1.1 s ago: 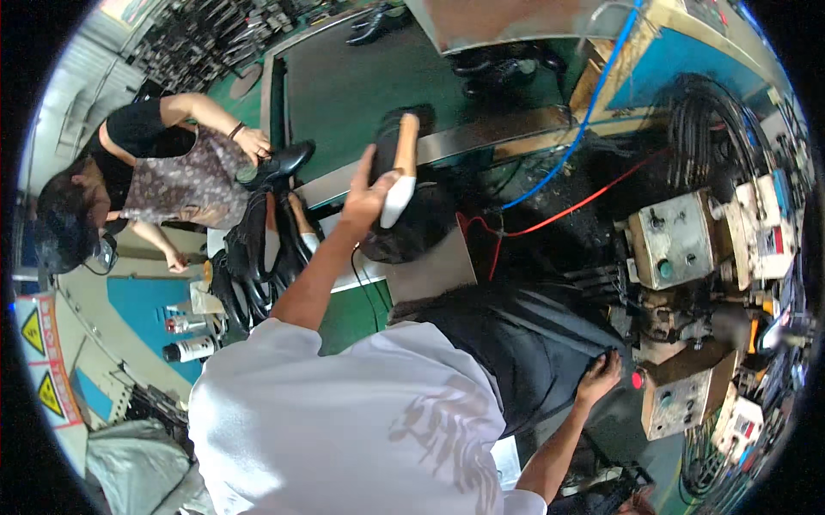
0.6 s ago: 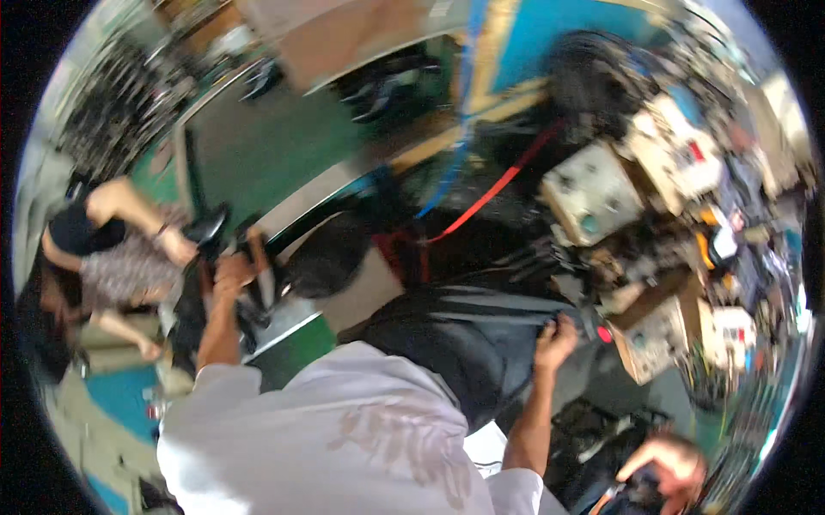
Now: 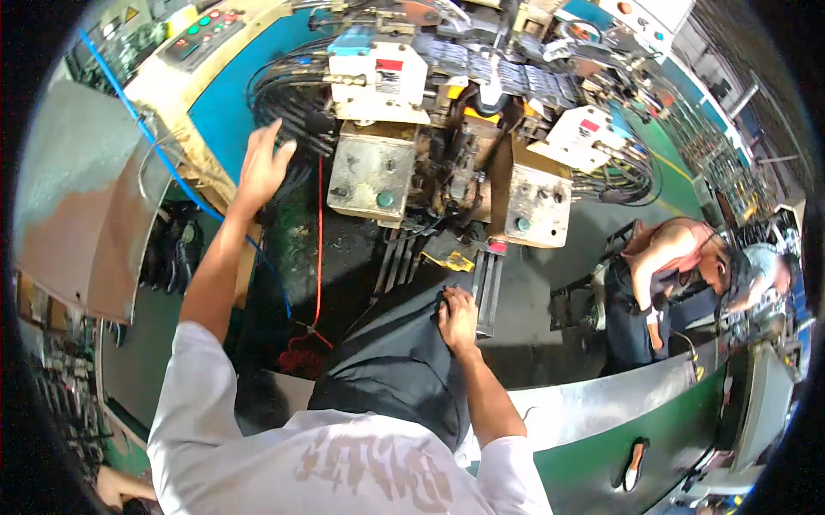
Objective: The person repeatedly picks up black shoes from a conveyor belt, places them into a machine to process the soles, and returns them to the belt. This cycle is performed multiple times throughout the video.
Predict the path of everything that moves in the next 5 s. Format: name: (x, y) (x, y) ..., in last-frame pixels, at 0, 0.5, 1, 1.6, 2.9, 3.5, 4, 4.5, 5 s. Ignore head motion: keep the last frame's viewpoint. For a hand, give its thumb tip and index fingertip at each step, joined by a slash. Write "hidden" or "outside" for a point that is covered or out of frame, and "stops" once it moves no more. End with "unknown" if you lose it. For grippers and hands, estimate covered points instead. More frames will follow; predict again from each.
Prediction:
black shoe with tan and white sole: (489, 93) (489, 93) (489, 93) (489, 93) (451, 204) (181, 397) (217, 474) hidden hidden
left hand: (290, 144)/(278, 121) (323, 109)/(321, 100) (325, 111)/(328, 101) (343, 114)/(343, 97) (399, 244)/(423, 201) (216, 405)/(175, 397) (219, 470)/(205, 482) (227, 319)/(221, 304) (342, 102)/(327, 99)
right hand: (444, 305)/(446, 294) (442, 307)/(445, 295) (442, 302)/(443, 292) (440, 300)/(444, 291) (444, 300)/(445, 289) (432, 286)/(431, 276) (434, 283)/(439, 270) (432, 292)/(433, 282) (442, 310)/(446, 295)

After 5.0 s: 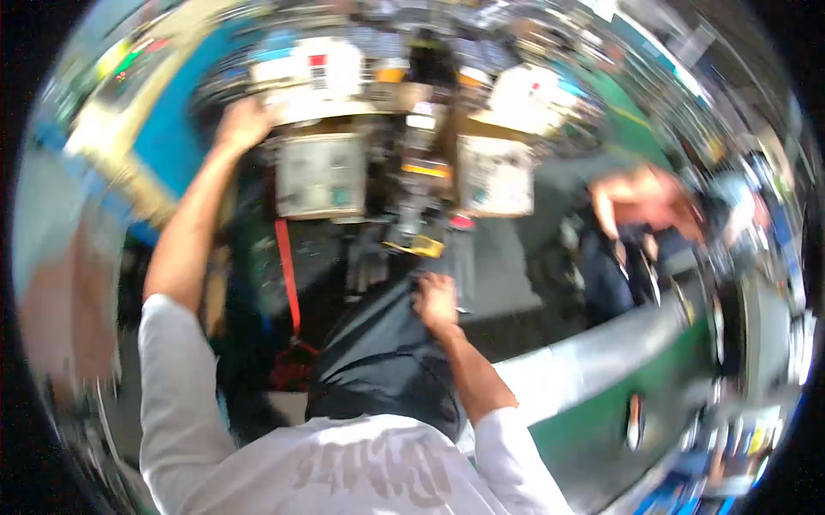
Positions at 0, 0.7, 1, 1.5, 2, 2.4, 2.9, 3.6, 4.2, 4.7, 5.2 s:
left hand: (278, 107)/(263, 107) (258, 110)/(242, 111) (249, 104)/(242, 94) (252, 106)/(251, 98) (256, 107)/(253, 101) (256, 110)/(256, 109) (264, 109)/(262, 111) (265, 110)/(263, 112) (276, 114)/(269, 118) (281, 117)/(274, 117) (266, 127)/(259, 126)
right hand: (419, 296)/(420, 281) (405, 286)/(410, 277) (400, 285)/(406, 277) (407, 288)/(415, 272) (410, 298)/(434, 271) (412, 295)/(434, 269) (419, 302)/(434, 283) (392, 254)/(401, 250) (404, 218)/(408, 230) (364, 264)/(363, 251) (363, 264)/(372, 268)

